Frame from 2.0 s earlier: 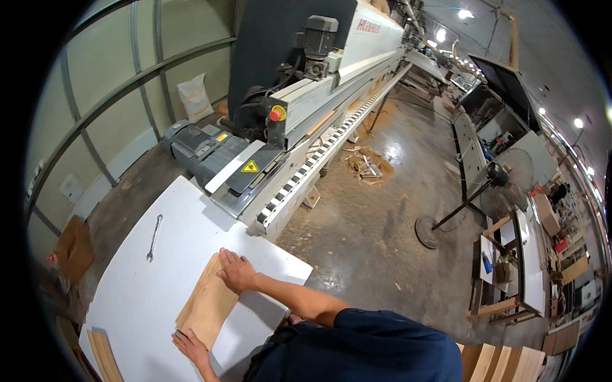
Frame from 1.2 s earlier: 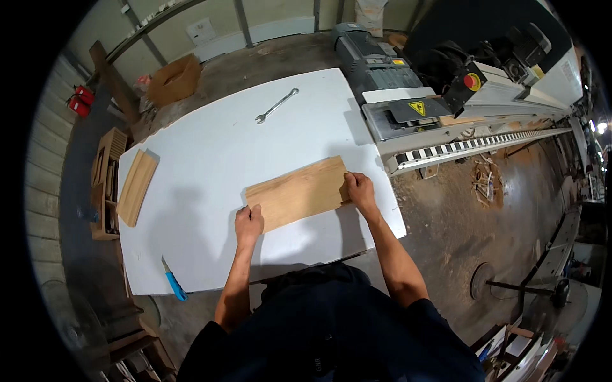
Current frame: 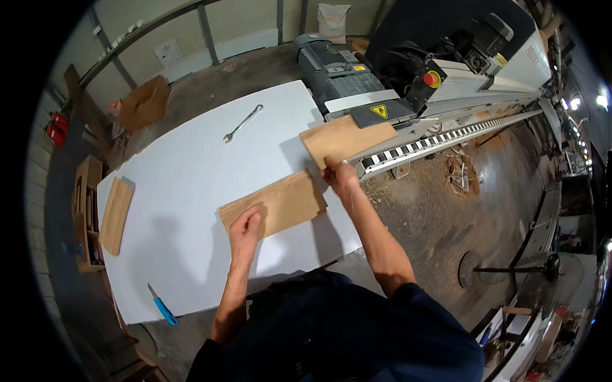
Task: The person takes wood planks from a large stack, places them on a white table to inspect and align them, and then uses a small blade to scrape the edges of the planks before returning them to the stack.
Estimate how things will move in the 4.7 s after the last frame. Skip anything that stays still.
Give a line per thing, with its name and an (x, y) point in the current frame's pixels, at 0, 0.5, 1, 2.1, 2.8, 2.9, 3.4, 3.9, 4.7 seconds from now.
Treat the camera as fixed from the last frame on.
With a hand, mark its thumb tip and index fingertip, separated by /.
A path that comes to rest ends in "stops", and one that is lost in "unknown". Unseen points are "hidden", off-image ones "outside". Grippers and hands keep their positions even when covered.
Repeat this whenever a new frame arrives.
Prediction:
stack of short wood planks: (274, 205) (274, 205) (273, 210) (268, 213) (269, 212) (271, 212) (304, 240) (367, 357) outside
short wood plank: (344, 139) (278, 202) (272, 206) hidden hidden hidden hidden hidden hidden
left hand: (259, 215)/(259, 208) (239, 222)/(243, 217) (240, 227)/(219, 218) (239, 231)/(223, 214) (239, 234)/(219, 212) (238, 236)/(220, 214) (234, 233)/(235, 217) (361, 313)/(375, 307) outside
right hand: (328, 156)/(327, 159) (272, 226)/(273, 217) (267, 223)/(273, 190) (315, 206)/(324, 175) (320, 207)/(323, 181) (321, 208)/(323, 183) (334, 258)/(353, 232) outside outside

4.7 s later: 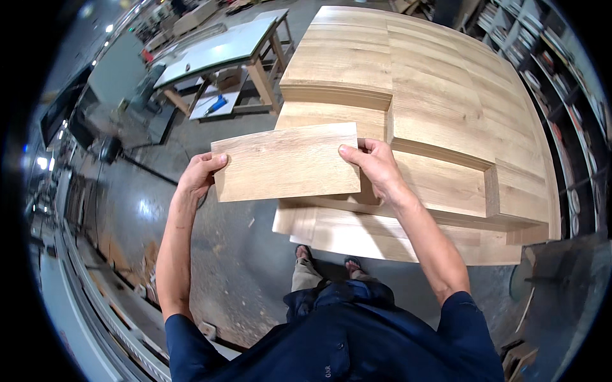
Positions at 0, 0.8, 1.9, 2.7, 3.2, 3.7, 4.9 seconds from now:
stack of short wood planks: (286, 161) (332, 131) (347, 135) (360, 136) (360, 136) hidden hidden
left hand: (226, 157)/(231, 156) (271, 103)/(274, 109) (293, 92)/(296, 104) (271, 107)/(293, 116) (258, 297)/(265, 296) outside outside
right hand: (341, 150)/(343, 148) (340, 151)/(366, 153) (353, 141)/(386, 155) (357, 159)/(382, 157) (288, 259)/(281, 256) (298, 317)/(295, 315) outside

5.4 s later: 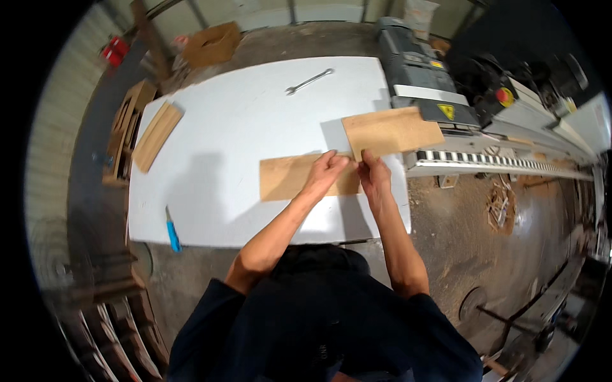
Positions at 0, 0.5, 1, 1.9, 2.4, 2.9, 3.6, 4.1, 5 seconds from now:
short wood plank: (390, 133) (309, 177) (309, 176) (310, 173) (310, 171) (310, 171) hidden hidden hidden
short wood plank: hidden hidden (476, 130) (476, 130) (418, 111) (350, 148) (308, 165) (304, 167) (309, 167)
left hand: (343, 165)/(339, 160) (276, 186)/(276, 181) (302, 187)/(291, 162) (271, 201)/(264, 178) (287, 196)/(277, 176) (313, 172)/(317, 169) (290, 174)/(284, 157) (280, 188)/(260, 164) (272, 198)/(262, 175)
right hand: (366, 152)/(364, 150) (339, 192)/(333, 195) (310, 179)/(324, 153) (355, 198)/(365, 173) (407, 119)/(399, 121) (335, 179)/(333, 178) (290, 174)/(298, 154) (365, 173)/(382, 156) (352, 198)/(364, 174)

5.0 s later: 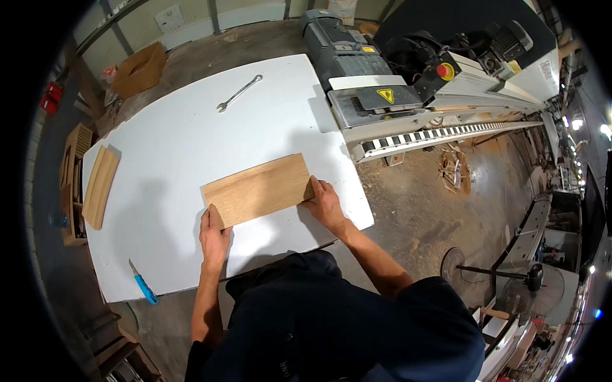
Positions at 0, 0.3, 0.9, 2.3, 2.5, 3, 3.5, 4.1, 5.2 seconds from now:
short wood plank: hidden hidden (406, 111) (262, 185) (243, 204) (208, 254) (202, 262) (200, 270) (196, 275)
blue utility knife: (143, 285) (143, 285) (143, 285) (143, 285) (143, 285) (139, 277) (176, 298) (213, 320) (236, 310)
left hand: (228, 226)/(212, 205) (227, 226)/(212, 203) (210, 223)/(194, 209) (218, 210)/(216, 194) (196, 229)/(196, 214) (151, 279)/(144, 279) (181, 280)/(184, 288) (201, 315)/(203, 307) (241, 292)/(227, 292)
right hand: (307, 204)/(313, 177) (305, 204)/(311, 182) (349, 134)/(344, 137) (291, 185)/(287, 184) (289, 198)/(283, 195) (238, 262)/(238, 262) (201, 259)/(182, 246) (198, 265)/(180, 255) (195, 268)/(178, 256)

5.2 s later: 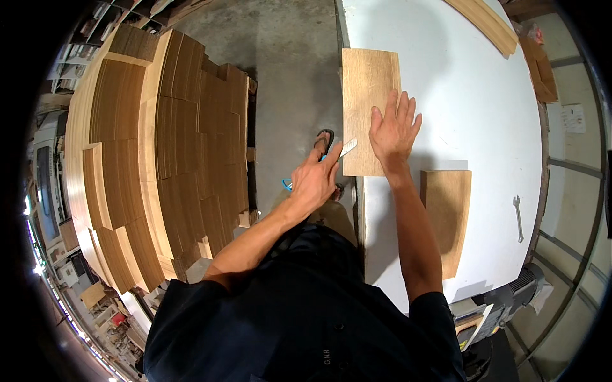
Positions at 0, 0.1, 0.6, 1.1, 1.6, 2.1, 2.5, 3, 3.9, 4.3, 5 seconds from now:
short wood plank: (371, 112) (371, 112) (371, 112) (370, 113) (371, 114) (372, 114) (369, 118) (368, 119) (431, 217) (436, 225) (435, 225)
short wood plank: (471, 325) (471, 325) (471, 325) (471, 325) (471, 325) (471, 325) (471, 325) (471, 325) (471, 325) (480, 264) (493, 273)
blue utility knife: (320, 164) (320, 159) (321, 128) (320, 99) (321, 73) (318, 110) (300, 49) (309, 26) (372, 27) stops
left hand: (334, 166)/(339, 146) (335, 161)/(339, 139) (336, 129)/(338, 109) (335, 101)/(338, 82) (336, 72)/(338, 56) (327, 121)/(342, 100) (317, 59)/(334, 39) (321, 40)/(339, 25) (436, 172)/(440, 165) (438, 176)/(440, 164) (488, 209)/(489, 192)
right hand: (376, 111)/(397, 93) (376, 111)/(397, 93) (376, 112)/(396, 94) (376, 114)/(396, 96) (376, 115)/(396, 97) (378, 118)/(397, 97) (381, 119)/(398, 100) (372, 124)/(394, 104) (409, 230)/(448, 214) (451, 277)/(445, 281) (452, 282)/(451, 283)

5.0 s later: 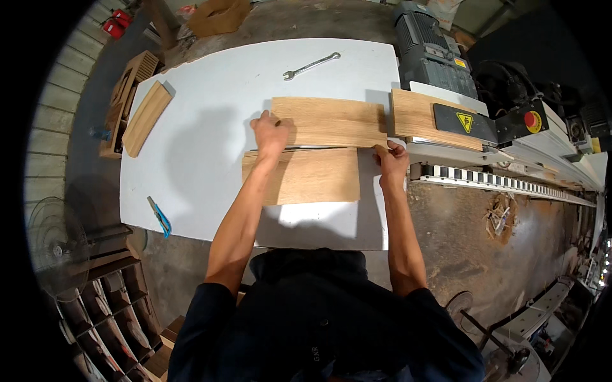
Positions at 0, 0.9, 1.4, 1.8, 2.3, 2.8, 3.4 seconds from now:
short wood plank: (329, 122) (292, 177) hidden hidden hidden hidden hidden
stack of short wood planks: hidden (301, 175) (291, 172) (290, 173) (287, 174) (350, 306) outside
left hand: (286, 122)/(274, 118) (263, 182)/(256, 169) (251, 187)/(236, 159) (246, 189)/(236, 163) (234, 186)/(232, 168) (330, 253)/(346, 248) outside
right hand: (378, 145)/(382, 144) (345, 177)/(358, 170) (332, 192)/(355, 160) (339, 190)/(357, 160) (332, 200)/(350, 171) (341, 341)/(365, 342) outside

